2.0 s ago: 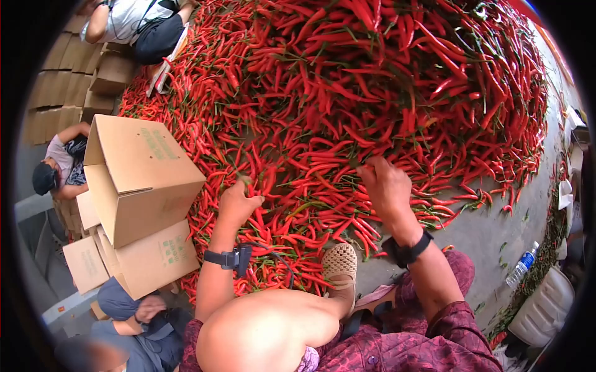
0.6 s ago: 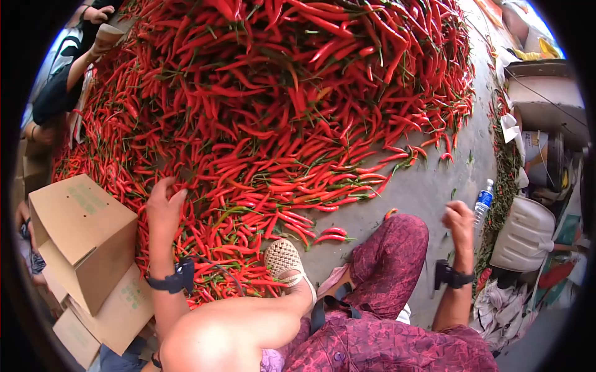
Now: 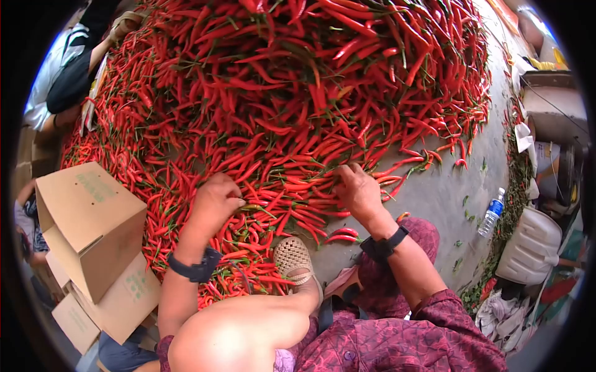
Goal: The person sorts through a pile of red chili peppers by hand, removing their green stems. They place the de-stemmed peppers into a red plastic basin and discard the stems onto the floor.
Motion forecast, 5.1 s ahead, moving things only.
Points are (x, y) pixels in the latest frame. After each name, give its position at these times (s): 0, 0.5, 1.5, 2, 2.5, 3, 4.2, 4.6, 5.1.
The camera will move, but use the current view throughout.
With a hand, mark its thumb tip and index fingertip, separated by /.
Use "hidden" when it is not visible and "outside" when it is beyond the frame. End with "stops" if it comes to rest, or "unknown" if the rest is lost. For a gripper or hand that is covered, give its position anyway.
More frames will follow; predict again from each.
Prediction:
bunch of red chili peppers: (289, 181) (289, 181) (281, 177) (270, 183) (263, 196) (212, 261) hidden hidden hidden
left hand: (239, 203)/(237, 195) (228, 157)/(217, 145) (241, 158)/(238, 157) (253, 167)/(258, 163) (250, 212)/(259, 186) (194, 270)/(194, 254) (182, 222)/(183, 218) (204, 239)/(201, 233) (208, 224)/(206, 221)
right hand: (340, 187)/(339, 173) (402, 185)/(408, 182) (330, 169)/(335, 168) (300, 171)/(298, 164) (278, 214)/(272, 185) (241, 286)/(224, 262) (288, 213)/(288, 208) (309, 212)/(307, 208) (346, 202)/(350, 202)

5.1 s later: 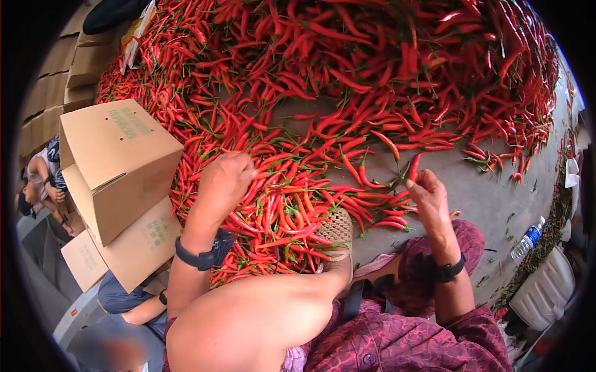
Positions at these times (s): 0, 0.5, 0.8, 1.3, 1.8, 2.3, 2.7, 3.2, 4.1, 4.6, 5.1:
short red chili pepper: (413, 169) (382, 210) (433, 178) (407, 167) (404, 159) (383, 167) (375, 183) (313, 195) hidden hidden hidden
left hand: (251, 176)/(249, 171) (271, 200)/(272, 171) (259, 225)/(257, 212) (233, 243)/(234, 233) (240, 166)/(237, 162) (289, 196)/(282, 190) (295, 196)/(289, 190) (302, 204)/(303, 194) (282, 174)/(277, 161) (291, 170)/(286, 158) (236, 185)/(229, 184)
right hand: (408, 183)/(412, 184) (385, 220)/(390, 212) (423, 189)/(425, 185) (402, 177)/(411, 171) (396, 168)/(404, 164) (372, 178)/(383, 173) (364, 198)/(374, 192) (302, 214)/(301, 206) unknown

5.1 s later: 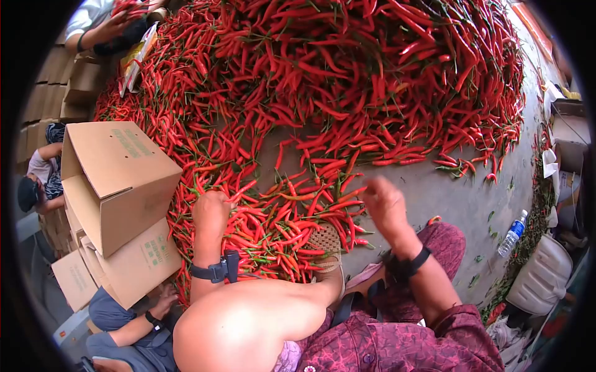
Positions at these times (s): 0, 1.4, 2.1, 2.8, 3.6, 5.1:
slender red chili pepper: hidden hidden hidden (287, 180) (389, 164) (400, 166)
left hand: (233, 205)/(227, 204) (280, 207)/(274, 200) (284, 185)/(280, 179) (286, 191)/(288, 195) (273, 202)/(266, 199) (236, 286)/(225, 279)
right hand: (364, 195)/(366, 178) (374, 197)/(373, 194) (379, 175)/(376, 181) (337, 192)/(330, 191) (394, 145)/(389, 153) (406, 152)/(402, 157)

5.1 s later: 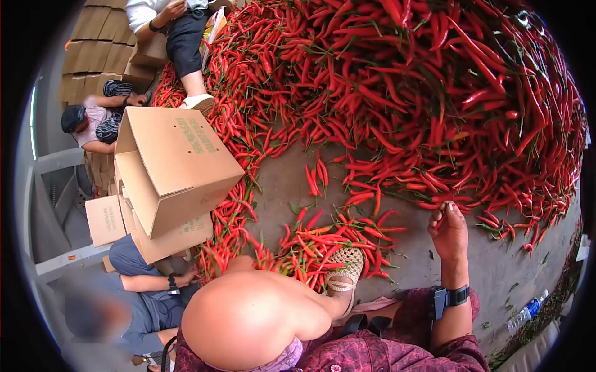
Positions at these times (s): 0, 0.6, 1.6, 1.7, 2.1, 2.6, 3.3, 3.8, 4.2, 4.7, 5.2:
left hand: (253, 276)/(246, 266) (296, 237)/(294, 215) (324, 207)/(330, 185) (348, 216)/(364, 194) (276, 213)/(282, 207) (340, 176)/(346, 158) (290, 200)/(301, 191) (464, 65)/(469, 3) (471, 89)/(503, 75) (430, 96)/(451, 56) (427, 104)/(450, 61)
right hand: (450, 203)/(444, 207) (392, 248)/(396, 250) (396, 221)/(390, 213) (428, 202)/(422, 196) (451, 190)/(449, 178) (458, 188)/(450, 180) (477, 190)/(471, 181) (477, 186)/(472, 177) (478, 193)/(472, 185) (469, 198)/(463, 191) (476, 191)/(471, 183)

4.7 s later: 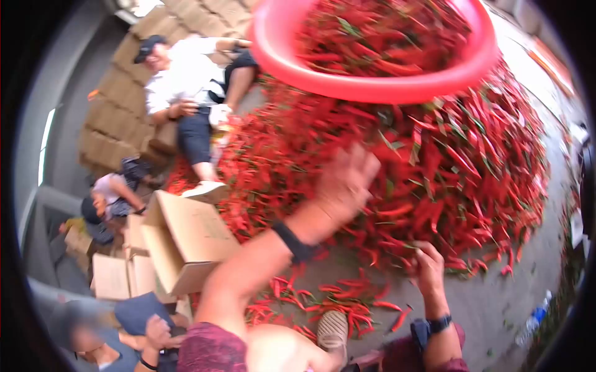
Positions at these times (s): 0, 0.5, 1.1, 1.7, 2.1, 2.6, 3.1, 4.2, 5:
clump of red chili peppers: hidden hidden hidden hidden (341, 183) (343, 202) (325, 242) hidden hidden
left hand: (364, 191)/(371, 162) (369, 195)/(380, 160) (353, 205)/(373, 181) (283, 252)/(285, 235) (350, 196)/(354, 166) (348, 212)/(359, 173) (320, 254)/(328, 225) (320, 238)/(321, 230) (295, 285)/(304, 275)
right hand: (418, 250)/(412, 247) (426, 244)/(421, 240) (415, 245)/(411, 241) (421, 245)/(417, 240) (418, 242)/(413, 238) (417, 244)/(412, 240) (415, 245)/(410, 241) (397, 249)/(391, 248) (400, 254)/(394, 252)

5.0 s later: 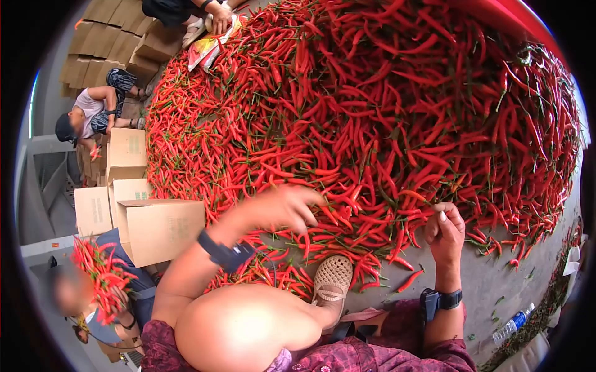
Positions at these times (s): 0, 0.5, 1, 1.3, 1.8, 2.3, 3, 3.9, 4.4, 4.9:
left hand: (306, 227)/(318, 214) (301, 217)/(299, 216) (437, 272)/(465, 251) (350, 166)/(352, 155) (282, 212)/(280, 189) (320, 209)/(311, 176) (367, 237)/(376, 190) (268, 194)/(267, 181) (285, 154)/(292, 134) (274, 159)/(272, 152)
right hand: (443, 213)/(436, 207) (435, 219)/(426, 214) (351, 258)/(344, 256) (372, 252)/(365, 254) (374, 247)/(367, 248) (381, 243)/(376, 243) (383, 241)/(381, 238) (387, 246)/(388, 248) stops

